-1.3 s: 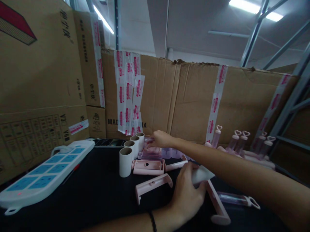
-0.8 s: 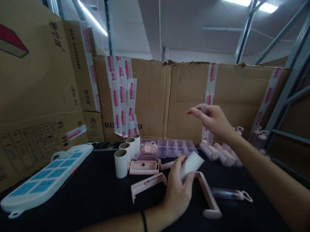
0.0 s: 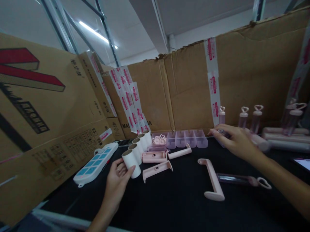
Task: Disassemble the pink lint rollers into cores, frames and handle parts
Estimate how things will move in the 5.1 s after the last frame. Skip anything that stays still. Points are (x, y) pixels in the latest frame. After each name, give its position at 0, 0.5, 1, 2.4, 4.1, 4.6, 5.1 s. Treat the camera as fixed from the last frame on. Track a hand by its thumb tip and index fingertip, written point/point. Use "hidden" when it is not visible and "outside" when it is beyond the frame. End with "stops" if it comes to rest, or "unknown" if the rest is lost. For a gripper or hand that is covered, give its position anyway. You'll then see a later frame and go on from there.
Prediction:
white paper roll: (131, 164) (136, 162) (137, 157) stops
clear-handled screwdriver: (221, 131) (217, 137) (219, 132) (222, 132) (239, 152) (250, 154) (243, 154)
pink roller frame: (213, 180) (213, 180) (213, 180) (199, 122) (210, 180) (209, 174) (213, 181)
translucent purple handle tube: (232, 180) (232, 180) (232, 180) (208, 133) hidden hidden hidden
left hand: (135, 164)/(127, 159) (141, 166)/(133, 163) (140, 160)/(132, 160) (164, 129)/(164, 128) (219, 194)/(205, 172) (206, 174)/(208, 188) (215, 187)/(208, 183)
right hand: (212, 133)/(210, 136) (208, 137)/(208, 142) (210, 132)/(213, 139) (207, 139)/(206, 135) (239, 137)/(236, 153) (237, 135)/(242, 159) (232, 135)/(235, 158)

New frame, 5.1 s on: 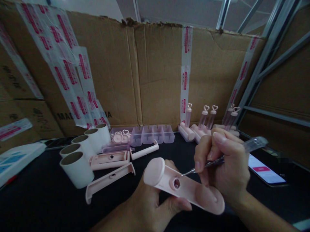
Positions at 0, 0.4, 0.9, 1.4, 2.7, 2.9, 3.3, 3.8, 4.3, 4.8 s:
clear-handled screwdriver: (224, 158) (218, 157) (214, 163) (222, 164) (229, 163) (223, 163) (223, 163) (229, 166) (220, 165) (221, 165)
pink roller frame: (182, 187) (184, 192) (189, 199) (189, 196) (196, 198) (197, 201) (201, 207) (202, 208) stops
left hand: (191, 206)/(180, 197) (196, 212)/(180, 203) (203, 222)/(184, 215) (205, 220)/(183, 210) (211, 220)/(187, 215) (209, 225)/(188, 217) (220, 230)/(197, 217) outside/(192, 216) (223, 225)/(201, 229) outside
right hand: (212, 134)/(215, 163) (206, 136)/(212, 162) (208, 139)/(214, 165) (216, 140)/(220, 167) (224, 139)/(227, 169) (216, 137)/(223, 166) (216, 137)/(223, 165) (223, 139)/(229, 170) (212, 137)/(219, 164) (214, 137)/(223, 164)

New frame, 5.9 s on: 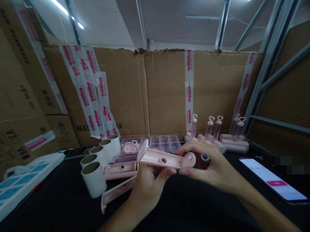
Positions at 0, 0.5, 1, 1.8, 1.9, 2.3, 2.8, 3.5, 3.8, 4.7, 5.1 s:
clear-handled screwdriver: (204, 159) (218, 148) (185, 157) (172, 159) (172, 158) (183, 151) (202, 140) (197, 151) (189, 156) (201, 166) (203, 163)
pink roller frame: (166, 159) (178, 140) (169, 175) (156, 172) stops
translucent purple handle tube: hidden (160, 164) (169, 177) (188, 204) (191, 209) (164, 159) (168, 150) (170, 157) (170, 161) (174, 172) (175, 169)
pink heart-loop cap: hidden hidden (162, 187) (161, 187) (164, 179) (176, 147) (183, 142) (176, 155) (175, 161) (180, 171) (182, 167)
left hand: (174, 167)/(172, 165) (173, 165)/(168, 163) (212, 231)/(208, 227) outside/(208, 223) outside/(210, 220) (168, 168)/(167, 158) (162, 156)/(160, 154) (168, 165)/(172, 158) (172, 166)/(170, 159) (184, 177)/(175, 172) (183, 174)/(175, 178)
right hand: (179, 173)/(177, 157) (188, 152)/(188, 144) (176, 167)/(177, 161) (164, 164)/(171, 166) (165, 162)/(172, 165) (187, 135)/(177, 142) (187, 135)/(187, 138) (180, 146)/(182, 158) (173, 151)/(180, 163) (180, 159)/(184, 175) (182, 155)/(185, 169)

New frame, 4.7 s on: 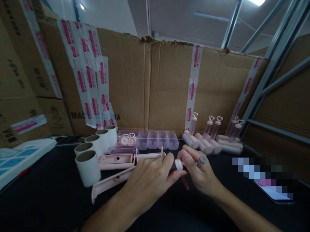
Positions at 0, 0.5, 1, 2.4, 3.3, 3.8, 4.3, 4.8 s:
clear-handled screwdriver: (201, 162) (202, 158) (199, 136) (206, 142) (145, 133) (96, 127) (94, 114) (210, 141)
pink heart-loop cap: (179, 165) (181, 161) (182, 146) (178, 149) (146, 139) hidden hidden hidden
left hand: (182, 171)/(172, 166) (182, 168)/(173, 171) (145, 134)/(146, 132) unknown
right hand: (180, 154)/(183, 169) (183, 149)/(184, 164) (183, 139)/(188, 149) (180, 143)/(182, 151) (149, 136)/(151, 138) (113, 134)/(114, 129) (119, 125)/(125, 125) (205, 140)/(206, 146)

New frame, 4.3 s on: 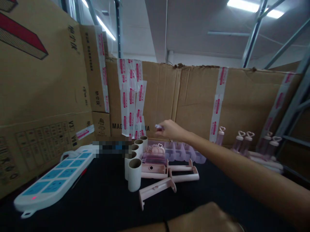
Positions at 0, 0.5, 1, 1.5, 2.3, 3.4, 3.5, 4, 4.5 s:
clear-handled screwdriver: (159, 128) (250, 156) (226, 135) (223, 134) hidden (289, 209) stops
pink roller frame with white roll: (221, 152) (221, 152) (221, 152) (219, 154) (220, 167) (222, 168) (229, 169) (234, 178) (240, 184)
translucent purple roller cover: hidden hidden hidden (218, 158) (225, 172) (224, 174) (229, 174) (231, 185) (231, 188)
purple handle with heart cap: (220, 137) (220, 137) (220, 137) (220, 138) (222, 146) (238, 153) (255, 161) (277, 183) (283, 184)
left hand: outside (235, 225)/(236, 230) (231, 218)/(235, 226) (233, 217)/(235, 225) (233, 215)/(235, 221) (225, 191)/(227, 200) (226, 186)/(224, 191) (240, 199)/(223, 171) (246, 207)/(229, 177)
right hand: (156, 134)/(160, 134) (240, 154)/(242, 161) (221, 140)/(224, 137) (217, 139)/(219, 136) (250, 183)/(245, 180) (223, 160)/(222, 162) (232, 163)/(225, 164) (246, 188)/(235, 175) (254, 191)/(247, 182)

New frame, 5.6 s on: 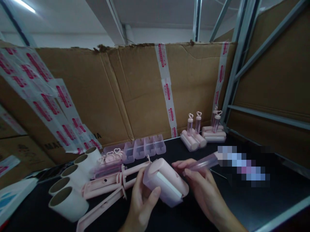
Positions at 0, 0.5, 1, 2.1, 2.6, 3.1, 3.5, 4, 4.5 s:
pink roller frame with white roll: (168, 179) (162, 179) (193, 147) (209, 149) (205, 151) (203, 151) (178, 168) (146, 188) (147, 189)
translucent purple roller cover: (162, 188) (156, 189) (149, 173) (179, 147) (169, 143) (169, 138) (168, 143) stops
purple handle with heart cap: (206, 162) (187, 176) (223, 153) (239, 163) (236, 161) (235, 157) (202, 164) (179, 175) (176, 182)
left hand: (157, 186)/(151, 166) (148, 183)/(146, 168) (148, 178)/(135, 157) (183, 159)/(182, 153) (176, 151)/(174, 144) (181, 146)/(180, 144) (176, 161)/(175, 158) (142, 171)/(153, 171) (141, 172)/(149, 177)
right hand: (187, 170)/(184, 170) (168, 189)/(170, 184) (199, 156)/(196, 158) (218, 159)/(214, 160) (214, 160)/(211, 162) (211, 160)/(208, 162) (195, 169)/(189, 175) (183, 184)/(182, 182) (182, 191)/(176, 171)

